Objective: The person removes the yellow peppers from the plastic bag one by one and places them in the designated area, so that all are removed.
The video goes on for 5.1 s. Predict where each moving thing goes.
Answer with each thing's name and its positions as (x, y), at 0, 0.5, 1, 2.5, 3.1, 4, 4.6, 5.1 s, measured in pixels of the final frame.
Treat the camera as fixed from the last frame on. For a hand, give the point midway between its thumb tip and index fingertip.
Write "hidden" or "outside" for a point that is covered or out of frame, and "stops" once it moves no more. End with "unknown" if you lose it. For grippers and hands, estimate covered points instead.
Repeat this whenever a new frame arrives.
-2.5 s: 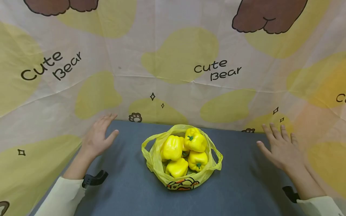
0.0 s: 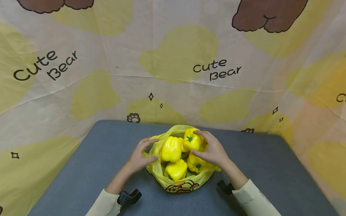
yellow bell pepper: (194, 140) (195, 138) (211, 133) (226, 142) (227, 142) (214, 128) stops
right hand: (191, 142) (194, 139) (209, 133) (227, 140) (230, 141) (225, 138) (210, 137) (194, 138)

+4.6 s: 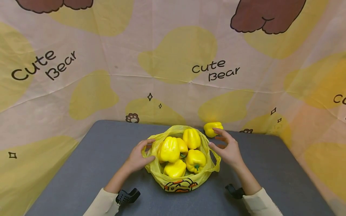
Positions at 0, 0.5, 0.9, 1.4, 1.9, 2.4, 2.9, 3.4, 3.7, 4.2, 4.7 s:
yellow bell pepper: (170, 149) (170, 149) (170, 149) (169, 149) (169, 150) (170, 149) (181, 144) (200, 139) (210, 139) (220, 140) (223, 142)
right hand: (209, 137) (192, 139) (176, 144) (167, 148) (166, 149) (167, 148) (179, 141) (199, 138) (209, 137) (219, 137) (223, 139)

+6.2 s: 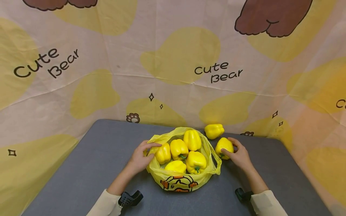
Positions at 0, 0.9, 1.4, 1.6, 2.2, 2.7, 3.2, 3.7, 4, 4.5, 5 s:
yellow bell pepper: (196, 163) (196, 163) (196, 163) (196, 163) (196, 163) (194, 161) (195, 162) (196, 160) (201, 154) (218, 140) (231, 131)
right hand: (223, 144) (222, 137) (205, 143) (198, 146) (190, 154) (190, 157) (189, 158) (191, 156) (196, 150) (213, 135) (228, 126)

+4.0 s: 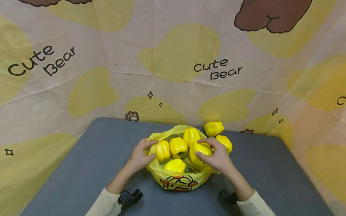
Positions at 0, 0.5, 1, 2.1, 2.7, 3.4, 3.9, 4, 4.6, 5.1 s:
yellow bell pepper: (200, 153) (217, 138) (231, 129) (236, 136) stops
right hand: (195, 148) (212, 133) (227, 124) (232, 131) (231, 133) (231, 133) (233, 132) (233, 132) (221, 132) (202, 133)

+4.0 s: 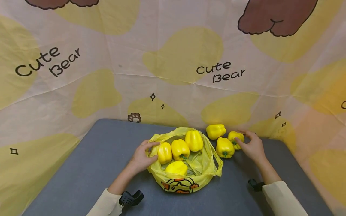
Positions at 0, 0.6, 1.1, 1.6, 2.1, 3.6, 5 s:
yellow bell pepper: (194, 140) (194, 140) (194, 140) (194, 140) (193, 141) (196, 141) (227, 140)
right hand: (235, 135) (223, 134) (204, 135) (195, 136) (191, 137) (193, 136) (226, 134)

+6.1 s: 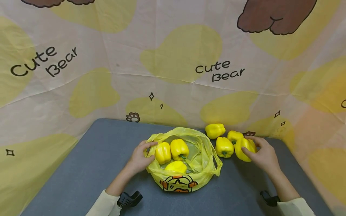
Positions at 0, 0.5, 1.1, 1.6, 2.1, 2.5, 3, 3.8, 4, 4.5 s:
yellow bell pepper: (245, 149) (244, 152) (242, 153) (240, 155) stops
right hand: (242, 143) (241, 146) (238, 148) (237, 149) (237, 148) (237, 148) (237, 146) (223, 144) (217, 144) (194, 148)

